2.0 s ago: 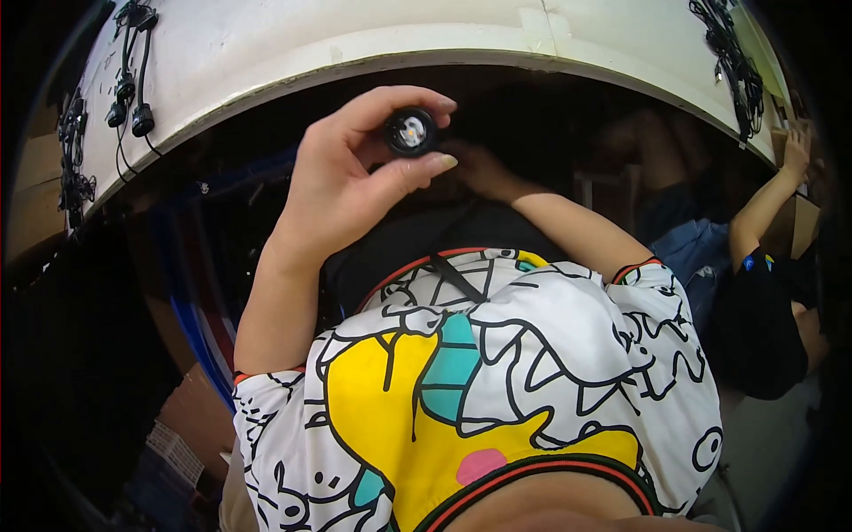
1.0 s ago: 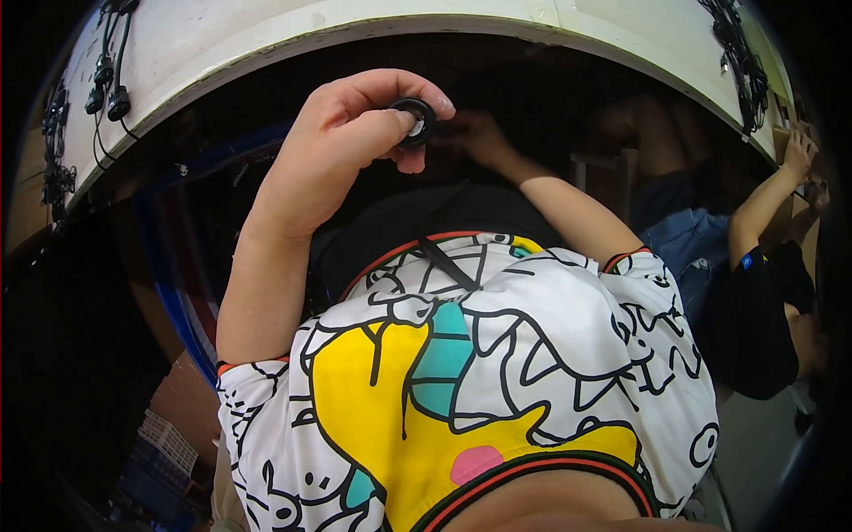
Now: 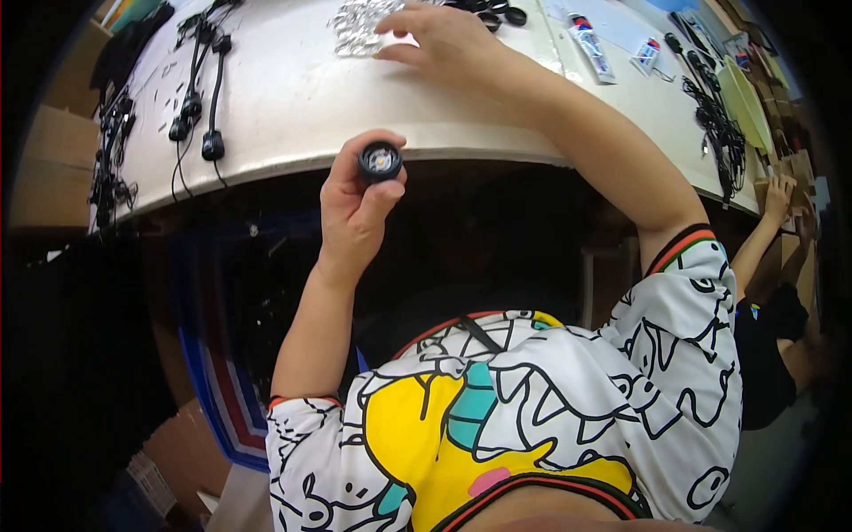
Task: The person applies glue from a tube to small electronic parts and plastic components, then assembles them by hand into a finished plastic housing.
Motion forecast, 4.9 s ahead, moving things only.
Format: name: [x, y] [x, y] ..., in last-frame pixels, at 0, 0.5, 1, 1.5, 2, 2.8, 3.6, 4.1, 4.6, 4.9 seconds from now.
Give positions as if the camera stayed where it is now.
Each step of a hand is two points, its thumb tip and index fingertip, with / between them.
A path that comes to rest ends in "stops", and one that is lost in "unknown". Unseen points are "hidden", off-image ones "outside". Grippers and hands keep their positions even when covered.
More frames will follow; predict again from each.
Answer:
black gooseneck lamp: [379, 162] [385, 161] [408, 124] [445, 126] [436, 133] [428, 133] [473, 156] [477, 156] [482, 159] [486, 159]
clear plastic lens: hidden [406, 57] [422, 57] [456, 111] [438, 122] [433, 120] [489, 148] hidden hidden hidden
black plastic ring cap: [483, 23] [483, 23] [483, 23] [483, 23] [482, 24] [467, 68] [488, 148] [495, 146] [498, 152] [501, 151]
left hand: [405, 180]/[397, 138] [401, 176]/[407, 143] [412, 140]/[430, 124] [457, 148]/[456, 130] [445, 151]/[453, 130] [429, 151]/[442, 131] [470, 179]/[481, 165] [481, 175]/[491, 164] [479, 180]/[491, 170] [484, 183]/[496, 172]
right hand: [387, 43]/[385, 28] [413, 56]/[418, 44] [431, 65]/[425, 57] [474, 118]/[448, 95] [490, 30]/[489, 20] [482, 84]/[463, 56] [506, 160]/[479, 125] [509, 165]/[480, 127] [515, 177]/[474, 122] [509, 174]/[492, 126]

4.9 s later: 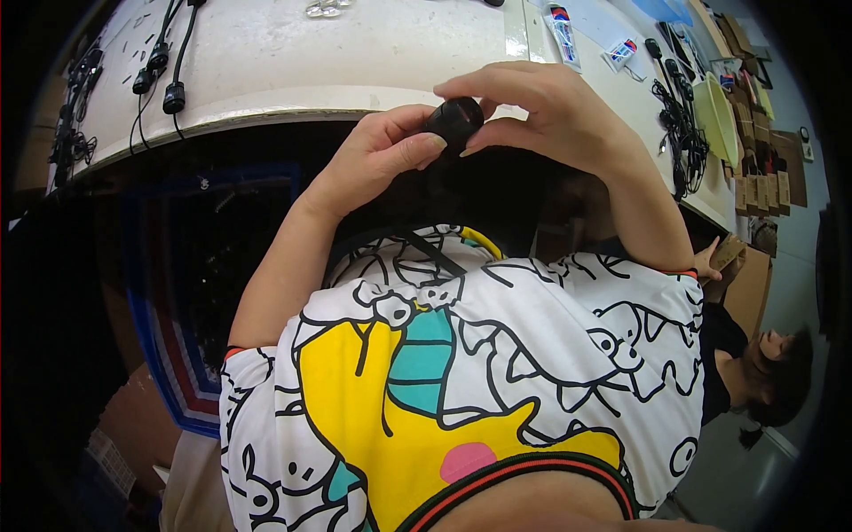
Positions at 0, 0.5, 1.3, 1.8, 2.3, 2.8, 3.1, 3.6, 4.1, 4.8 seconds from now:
black gooseneck lamp: [446, 124] [448, 136] [432, 106] [337, 57] [432, 94] [438, 93] [338, 39] [345, 31] [262, 92] [471, 155]
clear plastic lens: hidden hidden hidden hidden [442, 84] [373, 21] outside [268, 29] [241, 71] [488, 167]
black plastic ring cap: [462, 116] [468, 133] [458, 91] [302, 18] [461, 88] [485, 80] hidden hidden hidden hidden
black plastic ring cap: outside outside outside outside outside outside outside hidden hidden [489, 179]
left hand: [441, 145]/[454, 137] [447, 156]/[460, 141] [445, 127]/[446, 107] [306, 48]/[352, 31] [433, 116]/[450, 101] [434, 120]/[437, 95] [295, 22]/outside [309, 22]/[372, 9] [239, 111]/[292, 69] [462, 184]/[478, 156]
right hand: [467, 139]/[456, 93] [480, 146]/[462, 107] [467, 115]/[467, 84] [427, 188]/[430, 209] [475, 95]/[460, 38] [461, 113]/[468, 68] [418, 205]/[407, 184] [430, 124]/[414, 117] [496, 2]/outside [504, 184]/[486, 148]

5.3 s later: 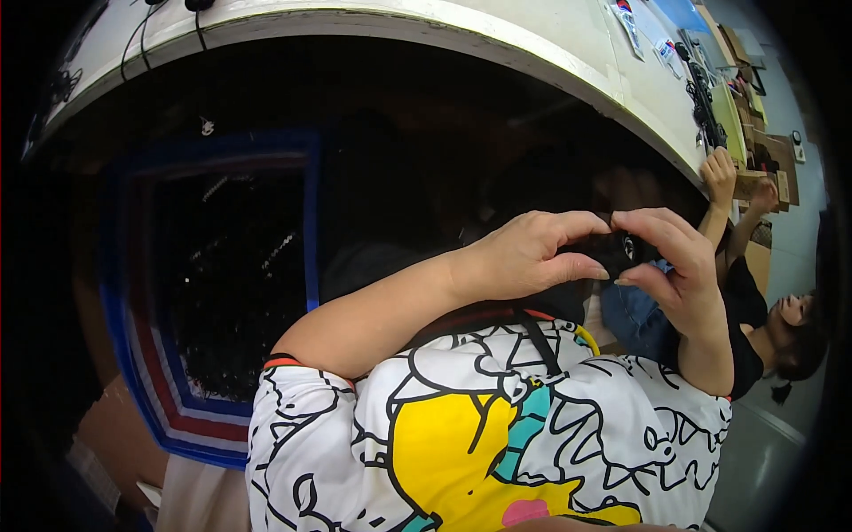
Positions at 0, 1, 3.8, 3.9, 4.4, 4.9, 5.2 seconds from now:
black gooseneck lamp: [606, 253] [647, 181] [668, 46] stops
black plastic ring cap: [626, 249] [596, 140] hidden hidden hidden hidden hidden
left hand: [600, 276]/[603, 244] [571, 188]/[586, 163] outside outside outside outside unknown
right hand: [621, 271]/[626, 216] [605, 201]/[610, 111] unknown

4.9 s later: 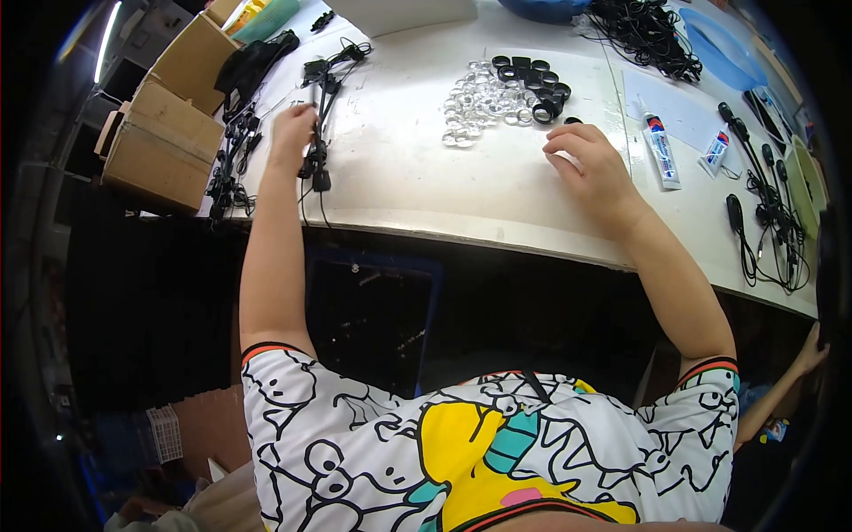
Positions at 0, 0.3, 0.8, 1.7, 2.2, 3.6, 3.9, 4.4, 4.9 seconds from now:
black gooseneck lamp with loose LED: [317, 117] [288, 105] [323, 116] [265, 108] [514, 291] [361, 307] [392, 305] [541, 337] [534, 322]
left hand: [313, 111]/[317, 110] [280, 88]/[290, 83] [333, 106]/[323, 106] [272, 120]/[281, 97] [452, 292]/[470, 264] [314, 282]/[333, 221] [362, 280]/[387, 218] [551, 342]/[563, 314] [500, 297]/[507, 291]
right hand: [554, 161]/[552, 152] [557, 156]/[555, 150] [557, 162]/[553, 158] [575, 137]/[576, 115] [562, 326]/[575, 320] [577, 338]/[575, 332] [577, 338]/[579, 318] [527, 323]/[526, 311] [543, 320]/[551, 316]

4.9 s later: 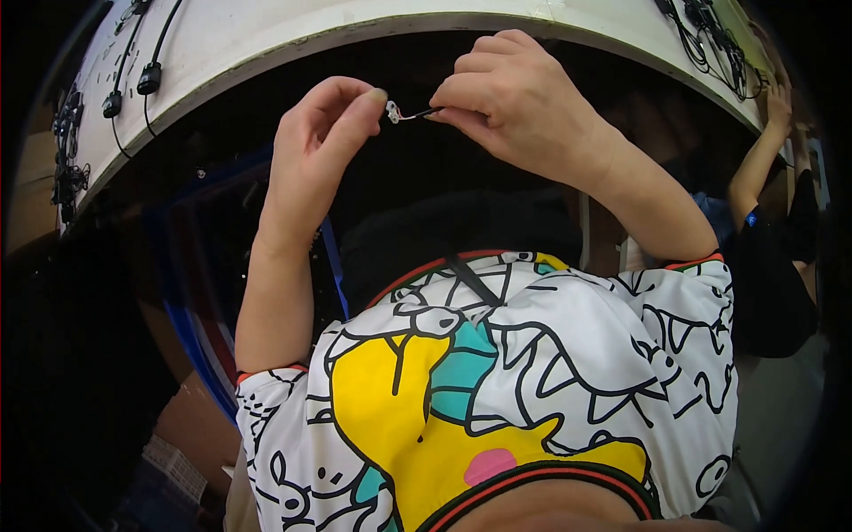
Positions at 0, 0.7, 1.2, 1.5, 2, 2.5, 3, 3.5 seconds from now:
black gooseneck lamp with loose LED: [433, 112] [460, 134] [461, 150] [456, 141] [461, 145] [455, 122] [452, 113] [453, 108]
left hand: [367, 93]/[378, 91] [430, 138]/[429, 136] [442, 151]/[437, 150] [437, 141]/[430, 139] [439, 145]/[433, 143] [432, 117]/[437, 118] [439, 118]/[437, 120] [438, 112]/[445, 119]
right hand: [447, 116]/[456, 108] [478, 128]/[487, 131] [473, 149]/[478, 153] [466, 144]/[473, 154] [468, 147]/[473, 155] [462, 114]/[461, 129] [471, 118]/[463, 104] [478, 115]/[468, 104]

